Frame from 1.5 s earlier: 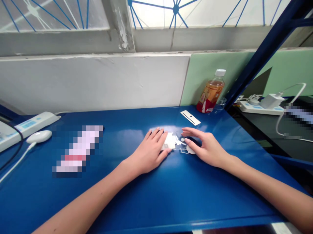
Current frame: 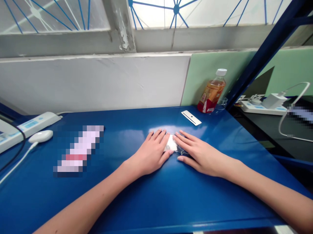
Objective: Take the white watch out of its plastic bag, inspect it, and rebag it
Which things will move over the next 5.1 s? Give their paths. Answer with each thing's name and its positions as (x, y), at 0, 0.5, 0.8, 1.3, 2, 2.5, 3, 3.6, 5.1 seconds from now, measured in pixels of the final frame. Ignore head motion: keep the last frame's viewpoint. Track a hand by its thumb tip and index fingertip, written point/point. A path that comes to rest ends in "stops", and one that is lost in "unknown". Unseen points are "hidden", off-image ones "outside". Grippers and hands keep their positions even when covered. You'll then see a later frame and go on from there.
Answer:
white wristwatch: hidden hidden hidden hidden hidden hidden (184, 135) (178, 143) (174, 140)
clear plastic bag with white card: (172, 143) (172, 143) (172, 144) (172, 143) (172, 144) (175, 144) (183, 138) (180, 148) (175, 146)
right hand: (179, 160)/(172, 138) (178, 166)/(172, 140) (177, 164)/(172, 140) (175, 159)/(171, 139) (186, 142)/(175, 137) (187, 139)/(181, 139) (196, 124)/(193, 126) (185, 131)/(183, 130) (184, 160)/(179, 127)

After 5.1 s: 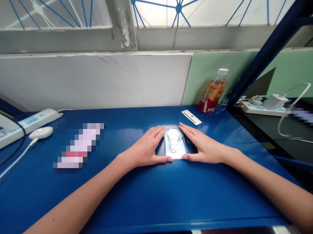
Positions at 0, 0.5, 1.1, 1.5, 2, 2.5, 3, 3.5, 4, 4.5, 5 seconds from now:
clear plastic bag with white card: (175, 144) (175, 144) (174, 143) (173, 142) (171, 138) stops
left hand: (172, 162)/(168, 129) (173, 161)/(167, 129) (171, 159)/(166, 129) (170, 156)/(165, 128) (164, 142)/(163, 131) (166, 148)/(165, 131) (168, 151)/(163, 131) (165, 153)/(163, 130) stops
right hand: (184, 159)/(179, 126) (183, 159)/(179, 127) (183, 157)/(179, 126) (182, 156)/(179, 127) (184, 139)/(180, 127) (183, 144)/(179, 126) (182, 146)/(179, 128) (185, 149)/(180, 130) stops

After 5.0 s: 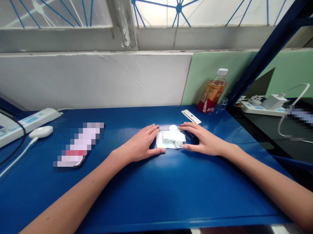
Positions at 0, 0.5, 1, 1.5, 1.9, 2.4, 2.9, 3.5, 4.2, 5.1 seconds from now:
clear plastic bag with white card: (171, 139) (172, 139) (172, 137) (173, 133) (174, 137) (173, 139) stops
right hand: (183, 148)/(179, 129) (183, 147)/(179, 129) (184, 148)/(178, 127) (187, 134)/(184, 134) (185, 132)/(183, 127) (184, 139)/(178, 130) (182, 150)/(178, 130) (182, 149)/(178, 131) (183, 140)/(176, 131) (186, 140)/(175, 133)

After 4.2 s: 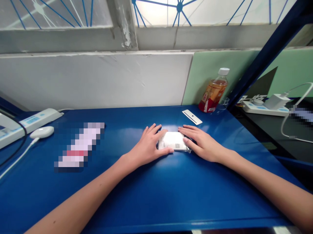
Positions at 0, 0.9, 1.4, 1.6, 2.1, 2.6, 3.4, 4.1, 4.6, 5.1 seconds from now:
white wristwatch: hidden hidden hidden hidden hidden (183, 138) (189, 139) (205, 129) (193, 122) (175, 122)
right hand: (184, 140)/(176, 131) (187, 140)/(176, 133) (189, 137)/(178, 130) (187, 138)/(181, 135) (184, 147)/(178, 138) (188, 140)/(183, 135) (185, 145)/(180, 139) (197, 124)/(203, 126) (198, 105)/(194, 115) (175, 109)/(165, 105)

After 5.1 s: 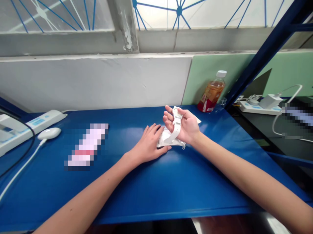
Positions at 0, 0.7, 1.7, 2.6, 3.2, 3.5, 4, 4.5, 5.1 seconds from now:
white wristwatch: (177, 123) (178, 119) (172, 127) (173, 128) (173, 127) (173, 127) (173, 128) (177, 125) (174, 127)
clear plastic bag with white card: (170, 140) (163, 134) stops
left hand: (170, 148)/(169, 128) (184, 130)/(181, 136) (175, 131)/(186, 139) (178, 136)/(185, 141) (176, 134)/(186, 139) (176, 135)/(185, 140) (177, 134)/(188, 139) (181, 134)/(184, 133) (182, 137)/(191, 141)
right hand: (177, 110)/(167, 106) (177, 103)/(164, 103) (173, 105)/(157, 114) (176, 106)/(156, 116) (180, 103)/(157, 114) (181, 102)/(158, 114) (176, 107)/(157, 114) (174, 105)/(173, 109) (170, 111)/(158, 114)

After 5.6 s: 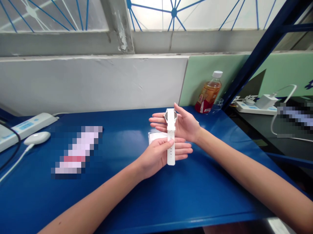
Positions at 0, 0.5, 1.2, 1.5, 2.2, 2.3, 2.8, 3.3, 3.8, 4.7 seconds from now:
white wristwatch: (171, 128) (171, 129) (170, 128) (170, 128) (170, 130) (170, 130) (171, 128) (177, 113) (168, 127) (168, 131)
left hand: (178, 139)/(186, 141) (178, 141)/(186, 142) (173, 138)/(185, 142) (173, 138)/(185, 142) (176, 139)/(185, 143) (176, 140)/(185, 143) (175, 137)/(185, 142) (165, 125)/(175, 128) (176, 137)/(178, 135) (174, 137)/(182, 142)
right hand: (173, 105)/(153, 116) (170, 108)/(156, 114) (179, 100)/(156, 113) (179, 99)/(155, 112) (172, 108)/(155, 116) (173, 107)/(155, 116) (173, 110)/(157, 110) (180, 97)/(179, 97) (166, 115)/(160, 118) (177, 101)/(154, 114)

